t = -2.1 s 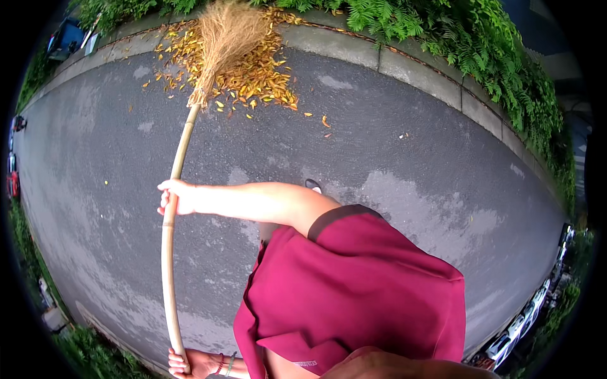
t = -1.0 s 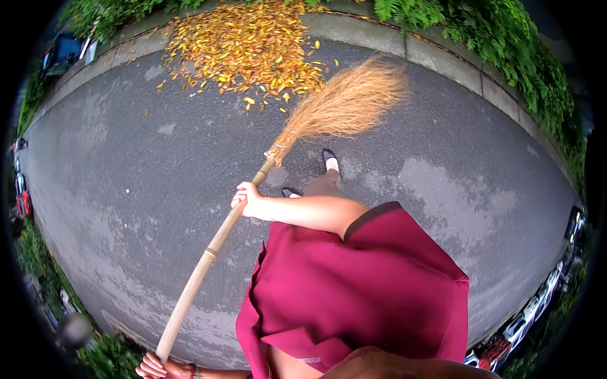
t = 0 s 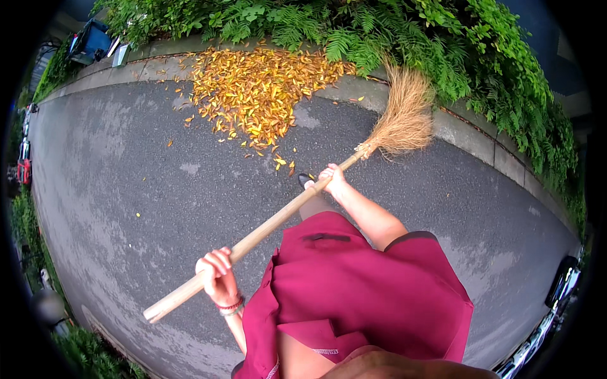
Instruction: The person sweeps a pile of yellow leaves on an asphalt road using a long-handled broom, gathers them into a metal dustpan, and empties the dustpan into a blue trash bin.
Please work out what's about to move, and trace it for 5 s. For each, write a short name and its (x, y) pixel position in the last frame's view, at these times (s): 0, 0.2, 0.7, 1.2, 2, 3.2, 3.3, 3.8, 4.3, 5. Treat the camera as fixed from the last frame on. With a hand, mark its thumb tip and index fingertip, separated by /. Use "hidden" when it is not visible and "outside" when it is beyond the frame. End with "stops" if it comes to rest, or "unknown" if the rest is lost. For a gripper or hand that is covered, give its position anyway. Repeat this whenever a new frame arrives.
straw broom with bamboo handle: (360, 153) (289, 106) (195, 98) (256, 109) (410, 67) (354, 76) (297, 88) (249, 157) (230, 117) (156, 155)
pile of yellow leaves: (258, 93) (258, 93) (238, 80) (224, 91) stops
left hand: (208, 269)/(215, 278) (160, 290)/(173, 303) (132, 370)/(144, 369) (62, 290)/(73, 301) (131, 45)/(129, 57) (187, 104)/(190, 128) (120, 201)/(134, 220) (97, 290)/(107, 300) (103, 226)/(113, 238) (74, 256)/(79, 265)
right hand: (326, 161)/(333, 171) (261, 146)/(267, 151) (156, 166)/(160, 173) (213, 126)/(218, 133) (376, 72)/(376, 75) (332, 102)/(339, 109) (275, 117)/(281, 121) (212, 179)/(212, 184) (234, 145)/(238, 147) (142, 176)/(144, 180)

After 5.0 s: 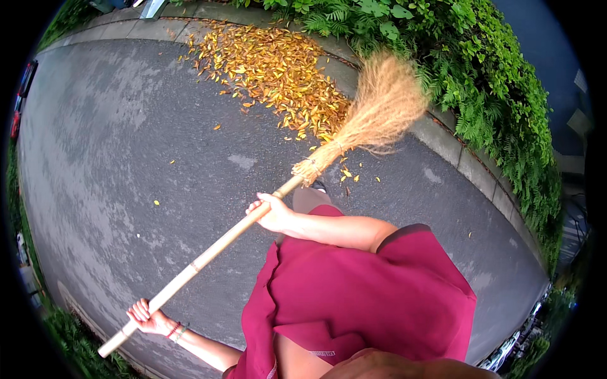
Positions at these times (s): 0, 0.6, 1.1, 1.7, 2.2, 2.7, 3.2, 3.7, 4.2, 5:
straw broom with bamboo handle: (303, 175) (228, 117) (157, 97) (169, 137) (156, 155) (134, 134) (191, 158) (243, 84) (206, 76) (152, 92)
pile of yellow leaves: (275, 76) (275, 76) (175, 39) (208, 57) stops
left hand: (127, 310)/(140, 321) (91, 182)/(99, 195) (71, 228)/(78, 236) (60, 206)/(63, 216) (51, 201)/(54, 212) (42, 224)/(47, 233) (64, 134)/(64, 148) (70, 116)/(70, 128) (75, 147)/(80, 157) (67, 153)/(69, 162)
right hand: (259, 194)/(260, 199) (230, 136)/(234, 140) (154, 131)/(154, 131) (145, 148)/(146, 153) (159, 164)/(160, 169) (108, 148)/(110, 152) (193, 157)/(193, 165) (221, 92)/(221, 97) (205, 103)/(204, 105) (165, 107)/(166, 111)

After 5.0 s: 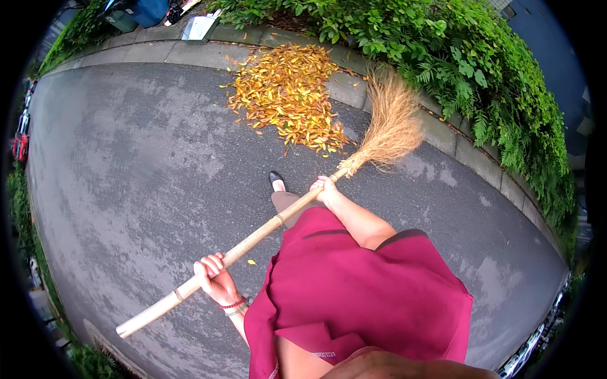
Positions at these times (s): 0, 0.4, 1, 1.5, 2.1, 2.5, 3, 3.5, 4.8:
straw broom with bamboo handle: (345, 170) (244, 110) (203, 94) (171, 43) outside outside outside (200, 49) (213, 83)
metal dustpan with black-wrapped handle: (198, 27) (198, 27) (198, 27) (198, 27) (198, 27) (200, 25) (208, 33) (202, 37) (223, 64)
pile of yellow leaves: (286, 95) (286, 95) (286, 95) (195, 14) (285, 82) stops
left hand: (197, 265)/(207, 278) (93, 241)/(102, 253) (95, 83)/(92, 93) (91, 40)/(89, 48) outside (174, 4)/(174, 4) (179, 18)/(177, 20) (185, 11)/(182, 13) (197, 28)/(201, 26)
right hand: (315, 173)/(322, 180) (223, 142)/(227, 145) (206, 110)/(204, 114) (179, 66)/(178, 70) (190, 9)/(189, 9) outside (173, 11)/(177, 11) (163, 58)/(167, 67) (240, 85)/(239, 74)

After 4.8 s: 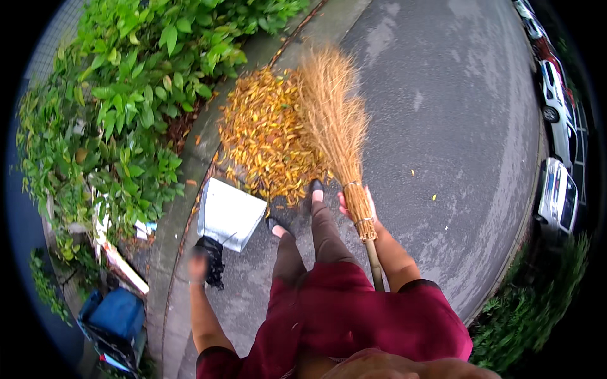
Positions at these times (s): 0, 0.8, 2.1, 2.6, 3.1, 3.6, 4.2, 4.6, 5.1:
straw broom with bamboo handle: (363, 223) (388, 191) (367, 212) (351, 262) (379, 246) (326, 258) (345, 296) (358, 289) (342, 291)
metal dustpan with black-wrapped handle: (230, 215) (243, 204) (254, 165) (245, 162) (246, 159) (244, 159) (248, 163) (241, 171) (204, 241)
pile of yellow leaves: (270, 135) (270, 135) (267, 122) (252, 124) (281, 138) (248, 125) (243, 137) (251, 153) (200, 239)
left hand: (204, 259)/(203, 253) (218, 226)/(213, 228) (248, 137)/(243, 142) (208, 178)/(202, 175) (235, 161)/(228, 158) (242, 163)/(235, 159) (215, 179)/(209, 177) (199, 234)/(198, 231) (175, 328)/(178, 326)
right hand: (369, 188)/(344, 190) (383, 155)/(373, 168) (375, 216)/(371, 226) (369, 301)/(361, 295) (381, 242)/(375, 245) (331, 267)/(328, 271) (358, 327)/(353, 318) (368, 302)/(348, 306) (349, 288)/(337, 293)

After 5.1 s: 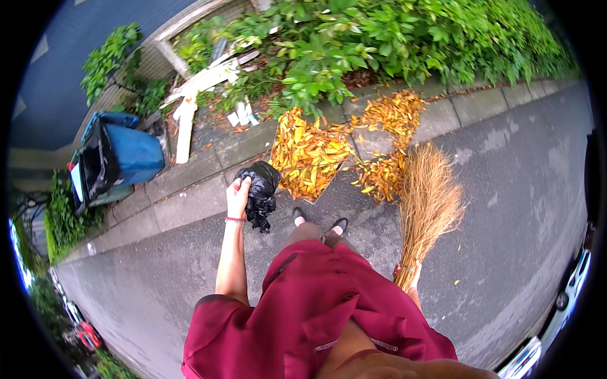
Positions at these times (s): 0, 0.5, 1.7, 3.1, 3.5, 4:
straw broom with bamboo handle: (411, 261) (348, 233) (167, 172) (188, 212) (193, 228) (187, 270)
metal dustpan with black-wrapped handle: (306, 159) (157, 199) (88, 179) (96, 184) (80, 192) (102, 163)
pile of yellow leaves: (308, 153) (155, 196) (86, 177) (101, 164) (378, 120) (378, 120)
left hand: (249, 178)/(252, 180) (135, 238)/(138, 239) (39, 175)/(41, 178) (60, 144)/(59, 144) (50, 128)/(51, 126) (49, 124)/(46, 113)
right hand: (421, 259)/(403, 262) (341, 215)/(328, 223) (129, 176)/(129, 185) (189, 215)/(185, 218) (195, 230)/(189, 232) (196, 271)/(190, 261)

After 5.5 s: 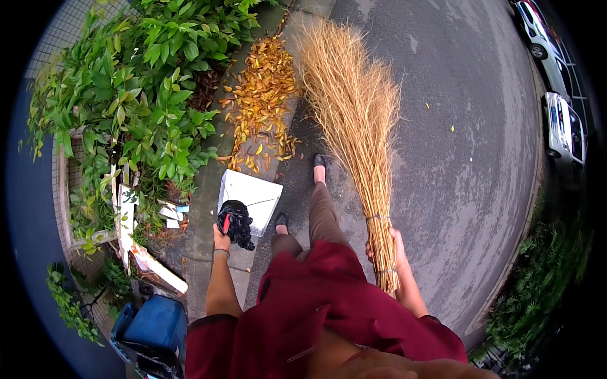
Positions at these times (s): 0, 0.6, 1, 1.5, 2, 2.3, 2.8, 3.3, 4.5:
straw broom with bamboo handle: (379, 232) (366, 120) (363, 143) (389, 197) (427, 191) (391, 158) (438, 165) (429, 182) (392, 146)
metal dustpan with black-wrapped handle: (249, 202) (254, 163) (256, 165) (254, 169) (258, 163) (260, 170) (261, 169) (259, 171) (253, 172)
pile of yellow leaves: (261, 99) (261, 99) (261, 99) (236, 116) (247, 142) (257, 146) (247, 160) (265, 157) (253, 168)
left hand: (228, 232)/(223, 221) (250, 220)/(233, 208) (246, 208)/(235, 200) (255, 189)/(245, 184) (247, 195)/(241, 190) (249, 194)/(241, 189) (249, 196)/(240, 189) (238, 201)/(235, 190) (243, 203)/(238, 193)
right hand: (392, 227)/(371, 235) (355, 88)/(334, 102) (340, 111)/(340, 130) (390, 201)/(398, 211) (434, 194)/(429, 208) (370, 141)/(377, 148) (450, 176)/(447, 173) (423, 169)/(421, 183) (368, 121)/(372, 133)

